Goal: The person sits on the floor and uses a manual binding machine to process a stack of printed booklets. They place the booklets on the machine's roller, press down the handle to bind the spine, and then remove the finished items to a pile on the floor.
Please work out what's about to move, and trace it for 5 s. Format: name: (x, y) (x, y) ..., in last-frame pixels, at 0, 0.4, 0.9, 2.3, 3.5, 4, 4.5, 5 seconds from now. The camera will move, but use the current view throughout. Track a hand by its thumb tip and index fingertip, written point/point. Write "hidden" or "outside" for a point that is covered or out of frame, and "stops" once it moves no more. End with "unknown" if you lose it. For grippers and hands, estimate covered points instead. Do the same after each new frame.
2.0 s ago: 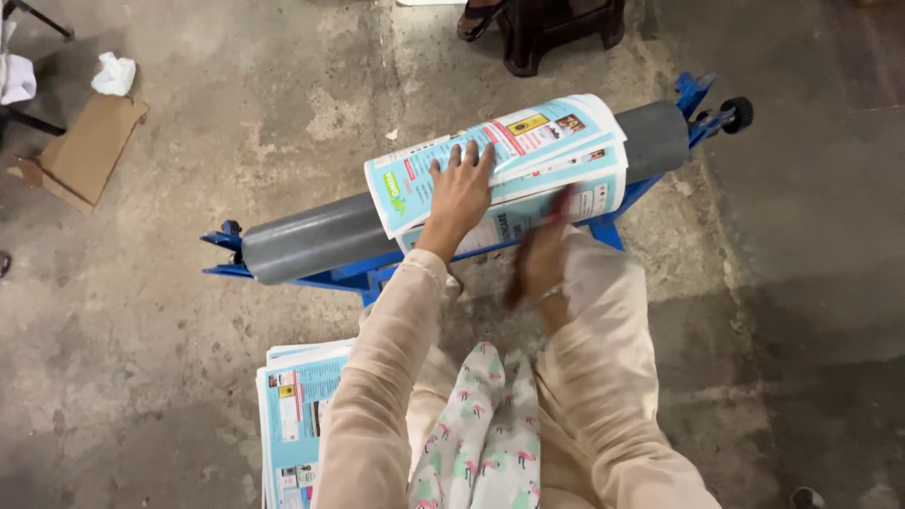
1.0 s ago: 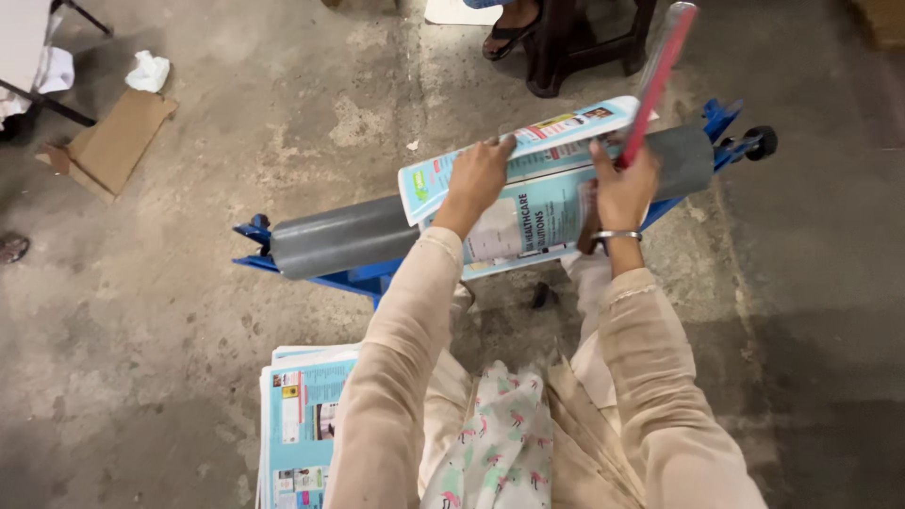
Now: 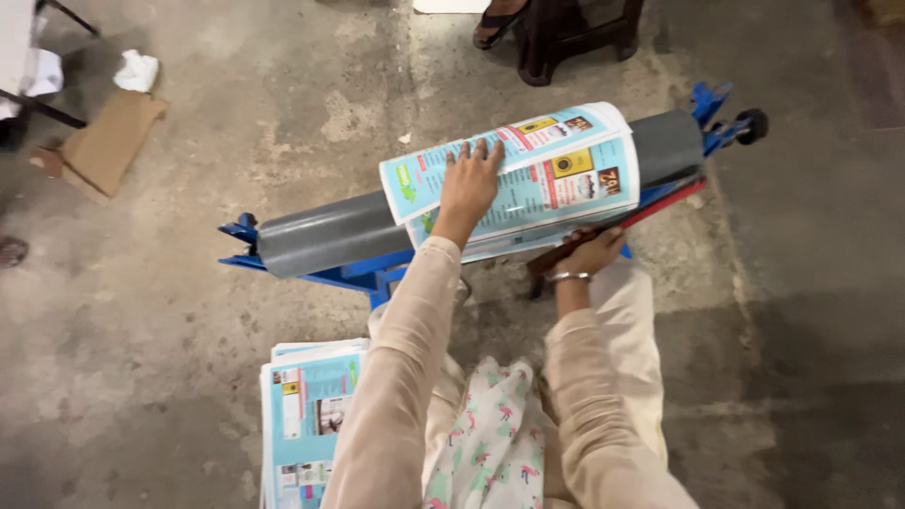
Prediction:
long red-bladed knife with wooden handle: (617, 226) (483, 274) (560, 239) (508, 259) (628, 218) (389, 293) (592, 168) (624, 193)
bunch of light-blue printed sheets: (502, 156) (504, 153) (526, 176) (494, 158) (503, 154) (508, 150) (512, 166) (503, 156)
left hand: (488, 166)/(495, 138) (491, 165)/(498, 139) (503, 191)/(513, 155) (489, 166)/(492, 138) (495, 160)/(496, 139) (497, 165)/(501, 135) (507, 203)/(507, 158) (488, 159)/(495, 140)
right hand: (616, 221)/(600, 223) (488, 281)/(485, 282) (581, 196)/(580, 193) (498, 257)/(504, 252) (627, 212)/(620, 213) (432, 318)/(437, 293) (559, 164)/(579, 161) (587, 179)/(623, 179)

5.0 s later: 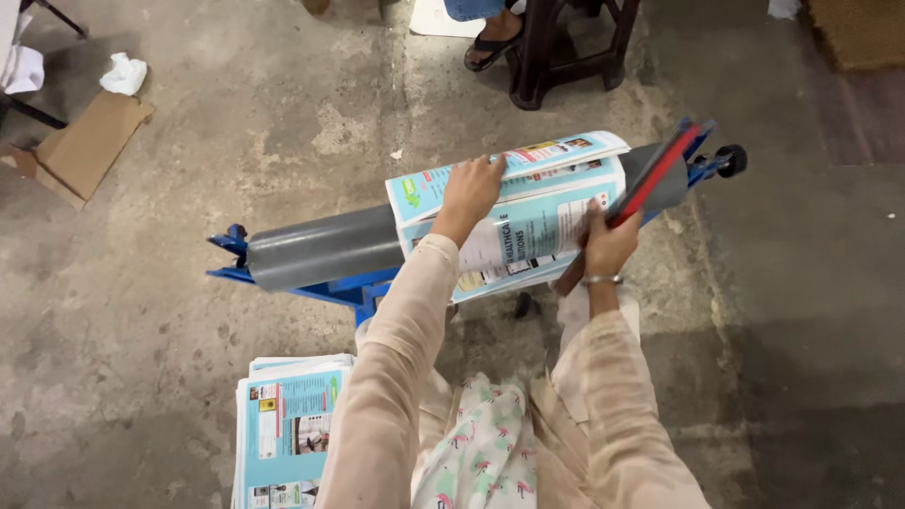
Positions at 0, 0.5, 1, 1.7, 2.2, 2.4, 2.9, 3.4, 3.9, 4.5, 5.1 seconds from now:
long red-bladed knife with wooden handle: (626, 209) (606, 232) (573, 276) (634, 197) (465, 312) (521, 314) (583, 189) (645, 216) (514, 277) (560, 208) (598, 225)
bunch of light-blue printed sheets: (506, 170) (508, 173) (507, 172) (515, 164) (514, 160) (513, 162) (518, 180) (515, 171) (520, 168) (530, 172) (524, 175)
grey roller wound with printed sheets: (472, 216) (477, 210) (475, 208) (478, 210) (481, 206) (480, 216) (481, 222) (475, 218) (483, 209) (493, 211) (482, 205)
left hand: (493, 172)/(500, 153) (496, 188)/(501, 161) (494, 185)/(500, 159) (498, 174)/(507, 154) (500, 167)/(510, 151) (503, 165)/(510, 156) (522, 200)/(511, 167) (493, 178)/(507, 159) (503, 176)/(514, 157) (512, 184)/(521, 166) (513, 202)/(521, 159)
right hand: (591, 194)/(626, 195) (603, 226)/(594, 226) (539, 284)/(544, 268) (626, 182)/(620, 179) (456, 298)/(469, 271) (502, 301)/(505, 296) (546, 175)/(556, 169) (614, 202)/(615, 204) (512, 245)/(513, 239) (550, 189)/(560, 185) (603, 210)/(594, 208)

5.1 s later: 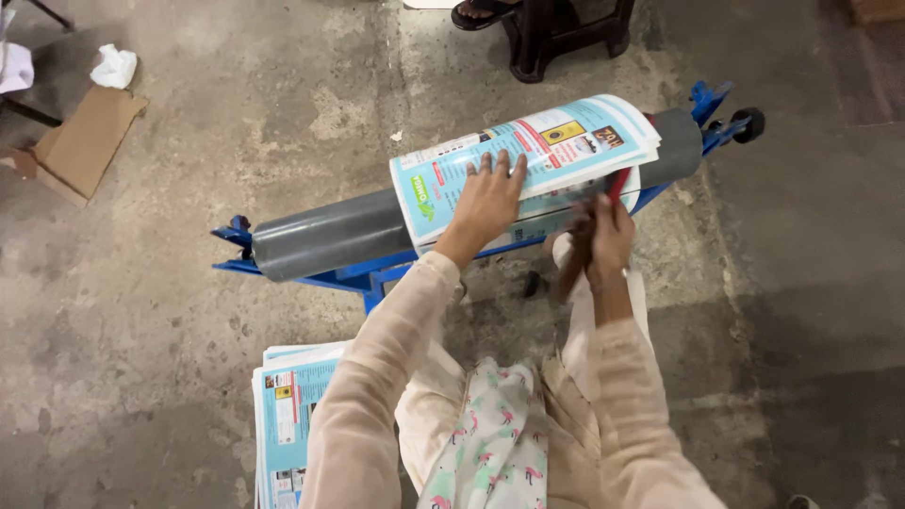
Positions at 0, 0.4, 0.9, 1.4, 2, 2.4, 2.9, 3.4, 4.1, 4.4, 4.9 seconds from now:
long red-bladed knife with wooden handle: (601, 212) (614, 216) (492, 267) (571, 273) (567, 169) (609, 224) (561, 238) (604, 216) (605, 163) (623, 170) (605, 172)
bunch of light-blue printed sheets: (523, 164) (521, 160) (519, 157) (534, 145) (534, 150) (525, 158) (531, 157) (536, 149) (527, 146) (535, 157) (530, 161)
grey roller wound with printed sheets: (481, 197) (485, 199) (477, 197) (496, 193) (499, 197) (491, 207) (496, 195) (498, 195) stops
left hand: (512, 192)/(520, 147) (507, 183)/(512, 144) (503, 175)/(511, 143) (516, 167)/(521, 149) (530, 184)/(520, 129) (507, 163)/(515, 151) (513, 166)/(523, 146) (519, 158)/(518, 152) (513, 163)/(514, 150) (517, 176)/(520, 146) (510, 170)/(514, 153)
right hand: (606, 197)/(596, 195) (617, 212)/(601, 222) (490, 274)/(486, 282) (542, 293)/(544, 295) (568, 138)/(574, 133) (636, 195)/(618, 200) (573, 216)/(569, 213) (571, 215)/(573, 213) (571, 151)/(569, 149) (589, 159)/(582, 153) (579, 167)/(581, 169)

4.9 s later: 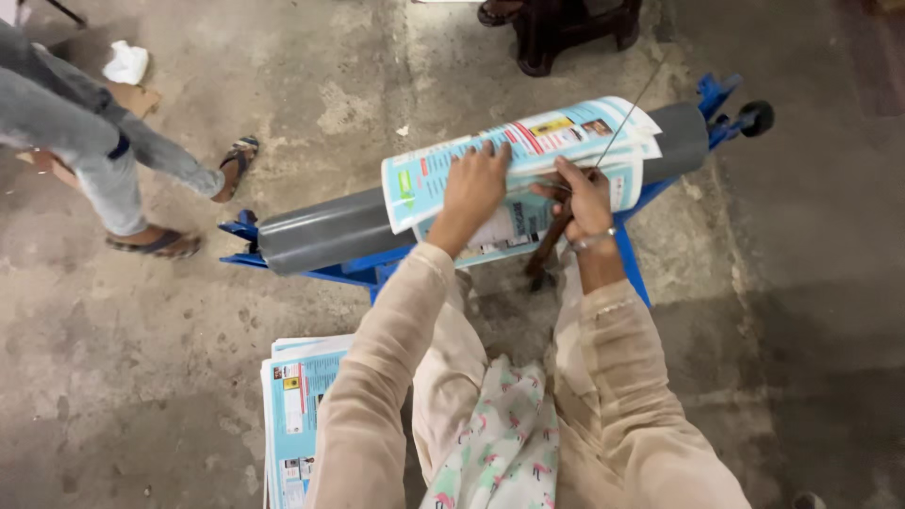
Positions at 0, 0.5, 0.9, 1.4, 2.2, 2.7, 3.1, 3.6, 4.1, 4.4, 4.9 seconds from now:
long red-bladed knife with wooden handle: (594, 170) (628, 213) (470, 276) (594, 214) (569, 157) (627, 301) (775, 363) (842, 352) (896, 343) (876, 338) (846, 330)
bunch of light-blue printed sheets: (518, 158) (513, 161) (511, 157) (516, 148) (513, 159) (607, 212) (701, 207) (738, 101) (669, 336) (692, 370) (622, 336)
grey roller wound with printed sheets: (486, 189) (493, 192) (480, 188) (479, 199) (465, 217) (429, 197) stops
left hand: (497, 168)/(501, 150) (493, 166)/(498, 158) (495, 166)/(498, 148) (497, 153)/(501, 153) (524, 189)/(508, 167) (420, 249)/(363, 164) (523, 154)/(519, 122) (523, 83)/(523, 49) (576, 401)/(590, 365) (525, 315)/(516, 289) (438, 301)/(440, 269)
right hand: (567, 164)/(570, 166) (632, 205)/(629, 196) (471, 278)/(474, 262) (567, 212)/(566, 204) (533, 147)/(535, 154) (671, 233)/(656, 208) (853, 281)/(829, 245) (876, 312)/(852, 284) (851, 322)/(838, 307) (837, 351)/(828, 341) (798, 338)/(801, 329)

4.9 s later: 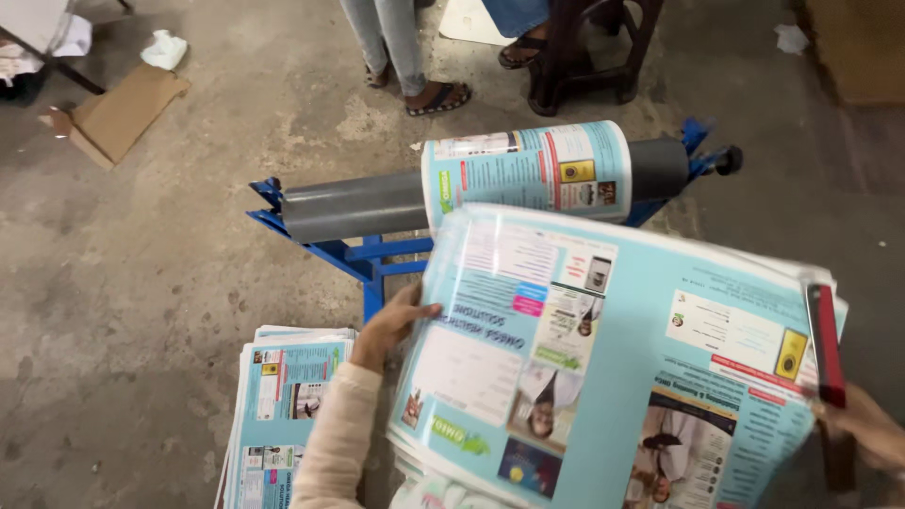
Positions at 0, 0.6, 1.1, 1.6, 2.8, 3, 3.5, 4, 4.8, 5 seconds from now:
long red-bladed knife with wooden handle: (829, 385) (668, 190) (521, 441) stops
bunch of light-blue printed sheets: (615, 368) (481, 267) (485, 282) (497, 339) (548, 329) (541, 326) (513, 257) (503, 254) (434, 268) (468, 262)
left hand: (441, 312)/(445, 283) (340, 300)/(329, 282) (345, 311)/(336, 292) (321, 364)/(337, 324) (325, 279)/(311, 244) (316, 306)/(280, 233) (348, 304)/(350, 299) (344, 307)/(370, 300) (441, 345)/(435, 328) (435, 349)/(441, 337)
right hand: (783, 390)/(785, 382) (644, 229)/(672, 218) (631, 307)/(627, 307) (634, 281)/(622, 261) (741, 213)/(738, 205) (718, 234)/(716, 222) (654, 263)/(662, 248) (640, 221)/(648, 217) (534, 249)/(520, 212) (506, 238)/(505, 226)

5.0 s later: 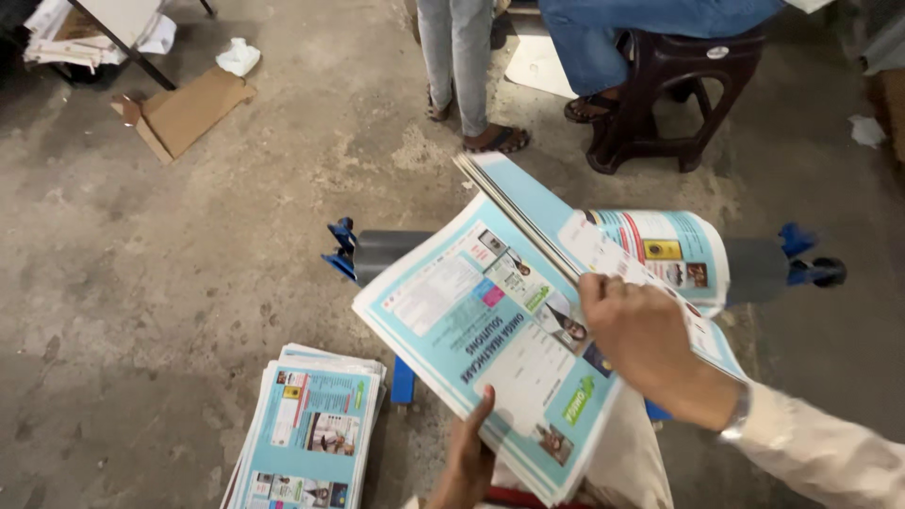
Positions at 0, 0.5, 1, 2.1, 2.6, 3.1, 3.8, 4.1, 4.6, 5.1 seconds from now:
bunch of light-blue printed sheets: (544, 311) (577, 338) (564, 320) (562, 285) (569, 295) (562, 280) (600, 334) (558, 289) (561, 266) (539, 314)
left hand: (493, 394)/(493, 380) (521, 440)/(507, 418) (492, 432)/(482, 411) (544, 294)/(522, 235) (402, 249)/(381, 209) (375, 298)/(354, 277) (386, 333)/(343, 270) (401, 354)/(390, 330) (445, 327)/(446, 318) (480, 391)/(483, 380)
right hand: (601, 297)/(600, 284) (607, 269)/(544, 226) (628, 206)/(596, 156) (631, 335)/(652, 303) (659, 369)/(687, 334) (699, 333)/(711, 303) (794, 298)/(863, 243) (702, 309)/(704, 282) (702, 244)/(723, 217) (608, 308)/(529, 263)

